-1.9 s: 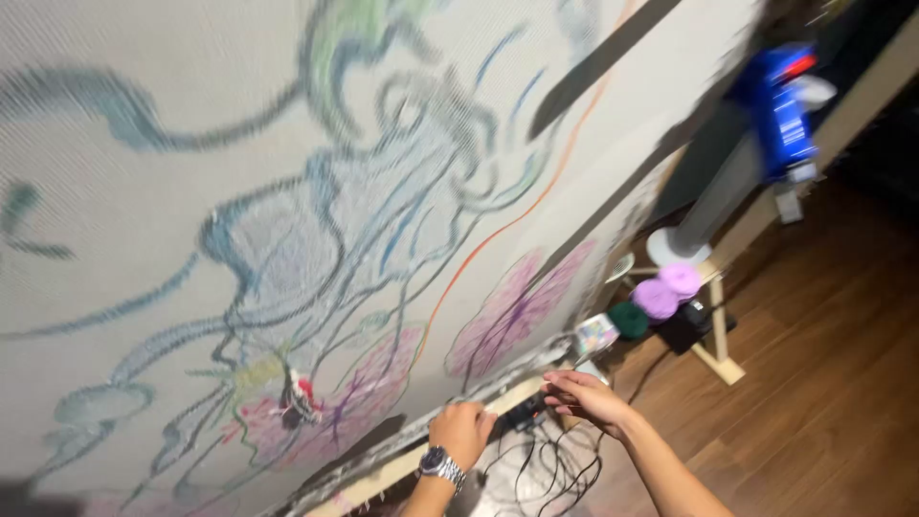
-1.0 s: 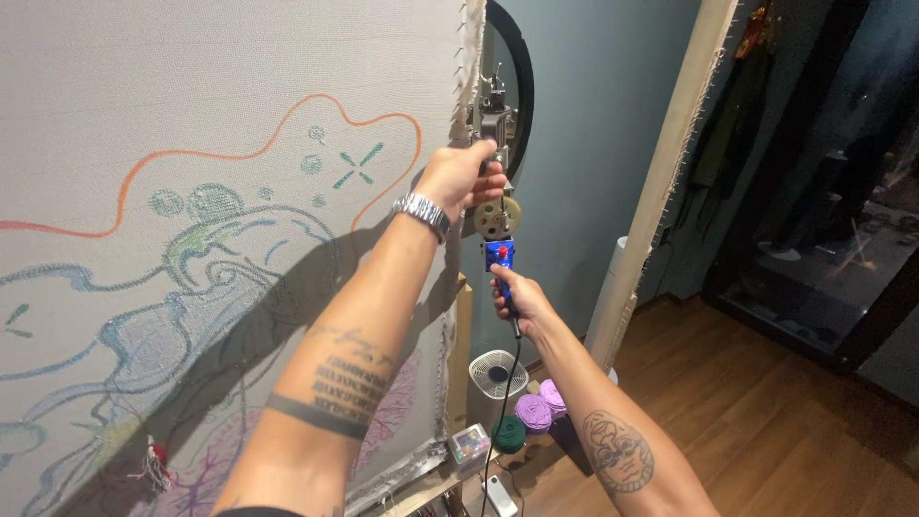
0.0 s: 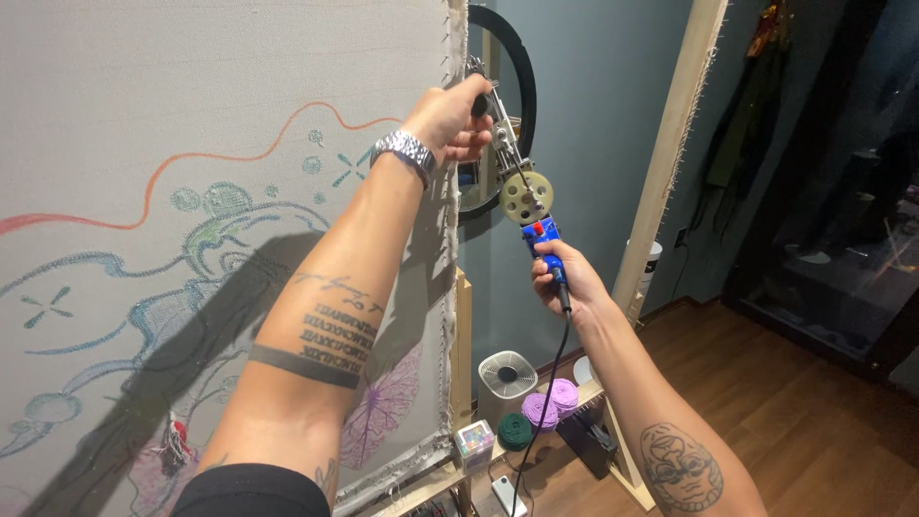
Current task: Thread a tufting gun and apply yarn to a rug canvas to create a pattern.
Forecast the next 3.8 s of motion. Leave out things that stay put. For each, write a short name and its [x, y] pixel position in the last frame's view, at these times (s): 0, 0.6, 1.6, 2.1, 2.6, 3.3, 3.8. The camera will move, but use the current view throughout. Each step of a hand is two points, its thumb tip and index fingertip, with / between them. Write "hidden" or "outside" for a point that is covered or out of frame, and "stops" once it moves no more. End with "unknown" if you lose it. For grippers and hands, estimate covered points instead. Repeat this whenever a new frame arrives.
silver tufting gun with blue handle: [523, 180] [545, 164] [391, 397] [339, 473] outside outside outside
left hand: [484, 90]/[488, 115] [485, 92]/[486, 110] [336, 402]/[335, 418] [266, 496]/outside outside outside outside
right hand: [541, 248]/[540, 253] [547, 245]/[548, 247] [456, 432]/[461, 434] [420, 493]/[425, 500] outside outside outside

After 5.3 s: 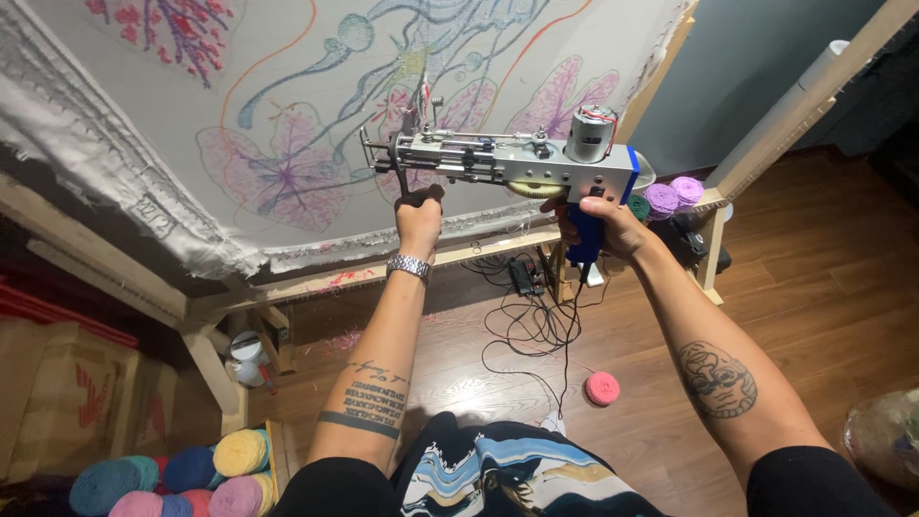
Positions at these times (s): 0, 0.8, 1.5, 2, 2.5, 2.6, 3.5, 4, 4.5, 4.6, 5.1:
silver tufting gun with blue handle: [526, 164] [519, 179] [496, 218] [505, 246] [455, 267] [433, 297] [424, 426] [483, 436] [548, 389] [553, 381] [568, 365]
pink yarn strand: hidden hidden hidden hidden hidden hidden [547, 288] [607, 299] [655, 276] [670, 279] [646, 270]
left hand: [438, 190]/[438, 203] [435, 196]/[434, 210] [423, 208]/[428, 218] [425, 224]/[433, 231] [373, 229]/[385, 232] [348, 252]/[372, 251] [465, 303]/[453, 336] [532, 312]/[525, 337] [616, 299]/[622, 291] [619, 297]/[620, 289] [632, 280]/[637, 282]
right hand: [583, 199]/[554, 208] [567, 229]/[560, 215] [535, 277]/[542, 243] [548, 293]/[536, 252] [477, 362]/[471, 343] [477, 392]/[462, 367] [573, 319]/[575, 312] [602, 305]/[596, 306] [657, 258]/[648, 265] [663, 254]/[654, 261] [651, 262]/[645, 262]

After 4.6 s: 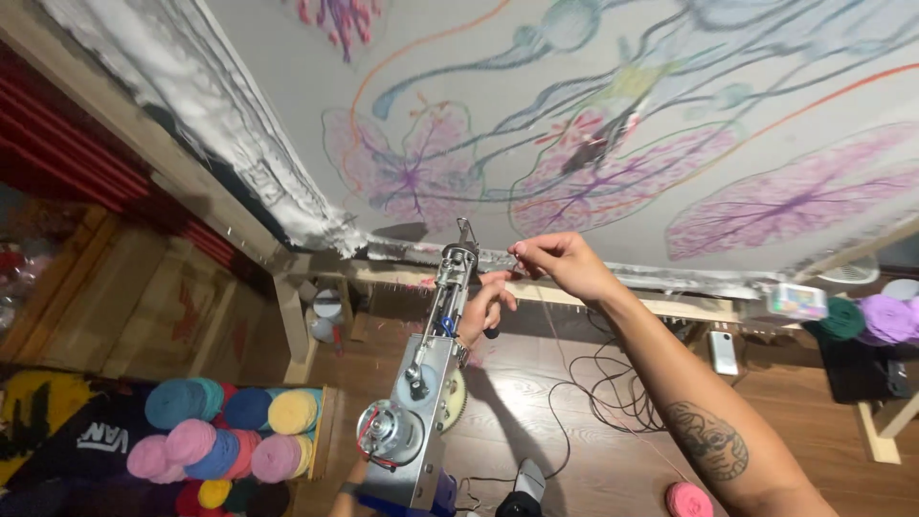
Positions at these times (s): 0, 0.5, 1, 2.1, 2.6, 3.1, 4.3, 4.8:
silver tufting gun with blue handle: [425, 373] [432, 360] [410, 308] [352, 328] [386, 399] [428, 410] [446, 376] [451, 374]
pink yarn strand: [528, 273] [511, 261] [500, 262] [505, 212] [546, 198] [420, 282] hidden hidden
left hand: [499, 285]/[508, 275] [505, 270]/[516, 270] [482, 217]/[486, 224] [393, 209]/[391, 228] [382, 274]/[381, 296] [424, 296]/[419, 302] [394, 265]/[383, 278] [396, 265]/[387, 267]
right hand: [519, 247]/[512, 254] [514, 254]/[509, 252] [514, 315]/[506, 305] unknown

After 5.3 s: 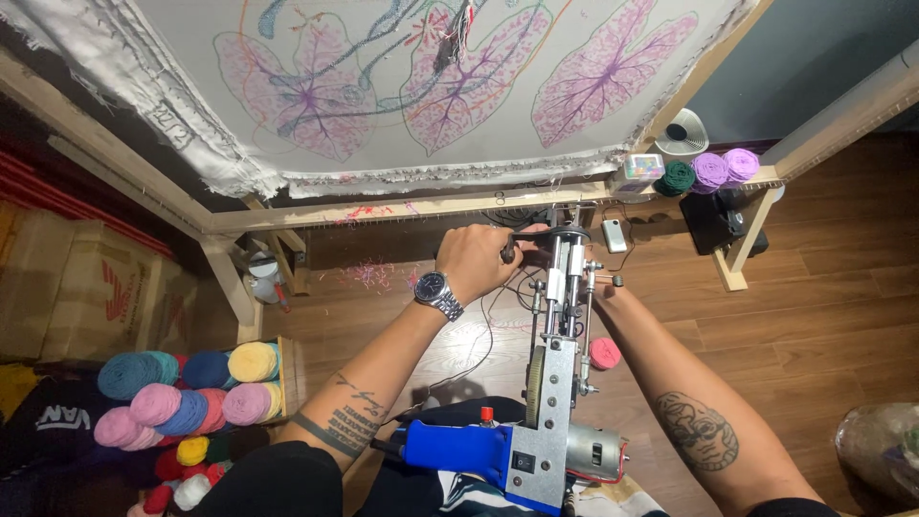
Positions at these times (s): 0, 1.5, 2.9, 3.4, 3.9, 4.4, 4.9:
silver tufting gun with blue handle: [553, 373] [539, 375] [511, 329] [497, 330] stops
pink yarn strand: hidden hidden [544, 244] [503, 229] [498, 229] stops
left hand: [510, 250]/[496, 258] [494, 245]/[481, 255] [458, 245]/[454, 254] [453, 243]/[441, 255] [452, 243]/[438, 254] stops
right hand: [517, 246]/[518, 251] [558, 278]/[555, 265] [552, 241]/[539, 236] [515, 235]/[502, 240] [508, 232]/[496, 237] [494, 237]/[484, 236] [499, 234]/[491, 232]

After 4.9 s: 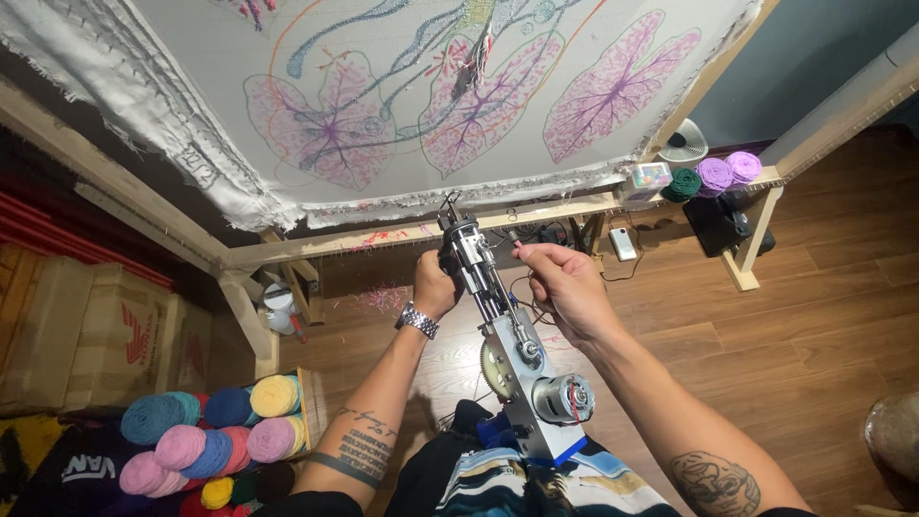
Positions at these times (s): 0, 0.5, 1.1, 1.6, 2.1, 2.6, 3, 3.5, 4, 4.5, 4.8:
silver tufting gun with blue handle: [517, 350] [516, 350] [513, 360] [501, 356] [487, 350] [483, 295] [476, 275] [482, 282] stops
pink yarn strand: [517, 247] [517, 246] [507, 239] [503, 232] [504, 205] [491, 200] [473, 185] [487, 200] [496, 204] stops
wire needle threader with yarn tassel: [480, 57] [480, 57] [480, 57] [480, 57] [480, 57] [480, 57] [487, 32] [461, 85] stops
left hand: [467, 266]/[454, 276] [470, 264]/[455, 274] [477, 266]/[459, 274] [493, 247]/[485, 253] [513, 230]/[508, 233] [500, 198]/[507, 172] [483, 179]/[482, 150] [450, 173]/[476, 171] [456, 180]/[475, 175] [457, 191]/[466, 179] [463, 191]/[467, 176]
right hand: [524, 254]/[516, 252] [516, 250]/[515, 237] [512, 252]/[506, 222] [503, 247]/[493, 220] [517, 176]/[512, 157] [510, 103]/[507, 85] outside [458, 97]/[448, 92] [464, 106]/[450, 100] [456, 98]/[447, 95] [460, 96]/[449, 89]

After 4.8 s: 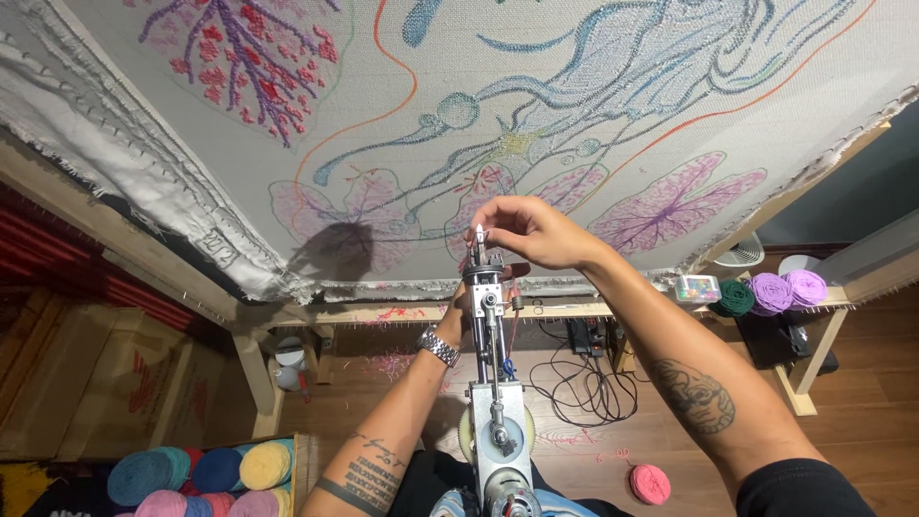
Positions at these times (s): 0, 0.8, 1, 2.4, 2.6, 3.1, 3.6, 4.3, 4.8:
pink yarn strand: [514, 313] [513, 312] [513, 312] [497, 306] [497, 308] stops
wire needle threader with yarn tassel: [490, 254] hidden hidden [441, 262] [438, 263] [437, 260] [432, 264] [434, 272] [434, 273]
left hand: [483, 295]/[489, 275] [484, 307]/[488, 290] [484, 304]/[489, 289] [487, 286]/[507, 262] [492, 288]/[508, 260] [488, 290]/[507, 261] [475, 284]/[501, 263] [485, 281]/[497, 270] [479, 283]/[502, 264]
right hand: [485, 234]/[474, 228] [493, 253]/[484, 249] [493, 254]/[487, 251] [527, 266]/[521, 254] [525, 248]/[525, 224] [520, 256]/[506, 245] [503, 262]/[513, 269] [520, 290]/[533, 281] [526, 286]/[531, 265]

